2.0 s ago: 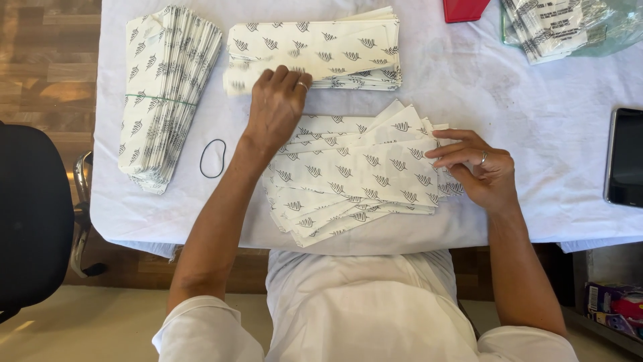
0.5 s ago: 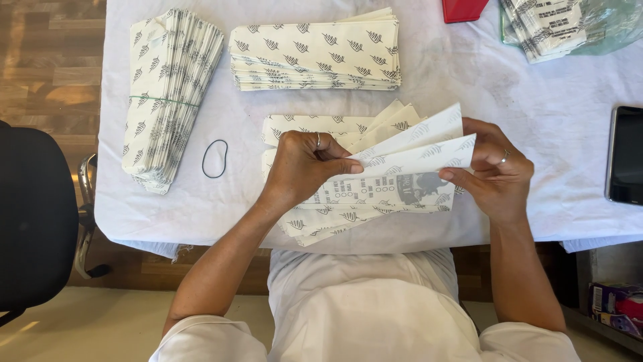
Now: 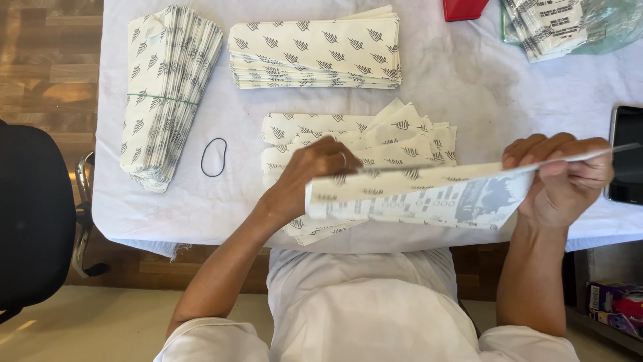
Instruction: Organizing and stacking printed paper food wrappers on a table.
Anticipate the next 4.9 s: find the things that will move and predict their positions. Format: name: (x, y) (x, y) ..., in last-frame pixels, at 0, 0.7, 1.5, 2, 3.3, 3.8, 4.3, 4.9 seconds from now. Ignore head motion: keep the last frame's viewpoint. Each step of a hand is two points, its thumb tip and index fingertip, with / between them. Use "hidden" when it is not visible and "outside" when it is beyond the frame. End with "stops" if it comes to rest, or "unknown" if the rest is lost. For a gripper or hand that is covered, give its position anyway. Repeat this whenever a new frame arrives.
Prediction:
fern-printed paper wrapper: (432, 196) (356, 159) hidden hidden hidden hidden hidden hidden
fern-printed paper wrapper: (367, 159) (386, 189) (422, 193) (359, 174) hidden hidden hidden hidden
fern-printed paper wrapper: hidden hidden (315, 44) (315, 44) (384, 172) (384, 176) (397, 177) (357, 159)
fern-printed paper wrapper: hidden hidden hidden hidden (394, 141) (394, 144) (372, 131) (412, 198)
left hand: (353, 175)/(352, 174) (363, 190)/(355, 188) (355, 172)/(339, 178) (293, 73)/(291, 58) (354, 160)/(354, 155) (353, 163)/(344, 159) (338, 148)/(330, 148) (313, 131)/(330, 136)
right hand: (545, 163)/(556, 158) (464, 167)/(486, 137) (524, 162)/(526, 159) (448, 171)/(430, 187) (504, 161)/(461, 135) (458, 159)/(478, 146) (482, 165)/(494, 144) (487, 151)/(498, 140)

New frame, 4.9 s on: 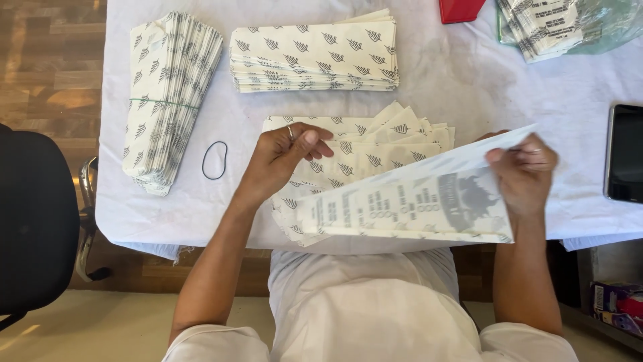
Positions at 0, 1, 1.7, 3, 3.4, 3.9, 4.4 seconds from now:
fern-printed paper wrapper: (313, 48) (442, 166) (362, 179) hidden hidden hidden hidden
fern-printed paper wrapper: hidden hidden (313, 48) (375, 173) (375, 190) (424, 191) (365, 161)
fern-printed paper wrapper: hidden hidden hidden hidden (380, 163) (359, 171) (415, 201)
left hand: (313, 134)/(331, 139) (331, 163)/(331, 157) (268, 89)/(270, 90) (356, 176)/(361, 162) (365, 185)/(362, 155) (342, 154)/(339, 154) (356, 202)/(365, 184)
right hand: (486, 152)/(496, 141) (564, 157)/(570, 129) (433, 168)/(426, 190) (442, 167)/(440, 142) (434, 165)/(459, 144) (527, 166)/(523, 166) (516, 152)/(511, 157)

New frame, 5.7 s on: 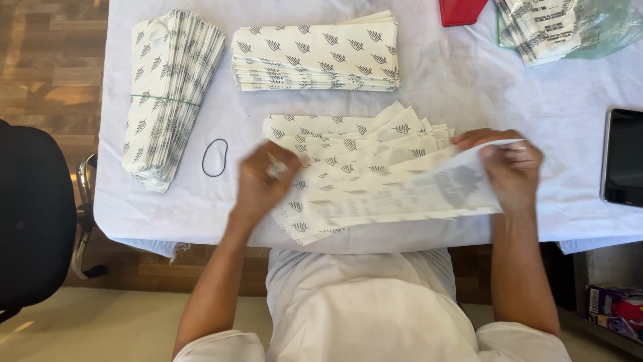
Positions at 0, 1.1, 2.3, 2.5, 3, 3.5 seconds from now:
fern-printed paper wrapper: (402, 193) (368, 189) hidden hidden hidden hidden
fern-printed paper wrapper: hidden (373, 149) (392, 182) (373, 155) (360, 175) (360, 175)
fern-printed paper wrapper: hidden (373, 139) (347, 144) (284, 138) (211, 149) (235, 107)
left hand: (303, 159)/(294, 166) (350, 160)/(344, 158) (324, 153)/(322, 156) (263, 128)/(263, 132) (214, 145)/(197, 158) (105, 124)/(91, 152)
right hand: (484, 150)/(474, 146) (458, 150)/(448, 118) (502, 146)/(517, 146) (466, 165)/(473, 155) (449, 171)/(427, 185) (438, 171)/(419, 184)

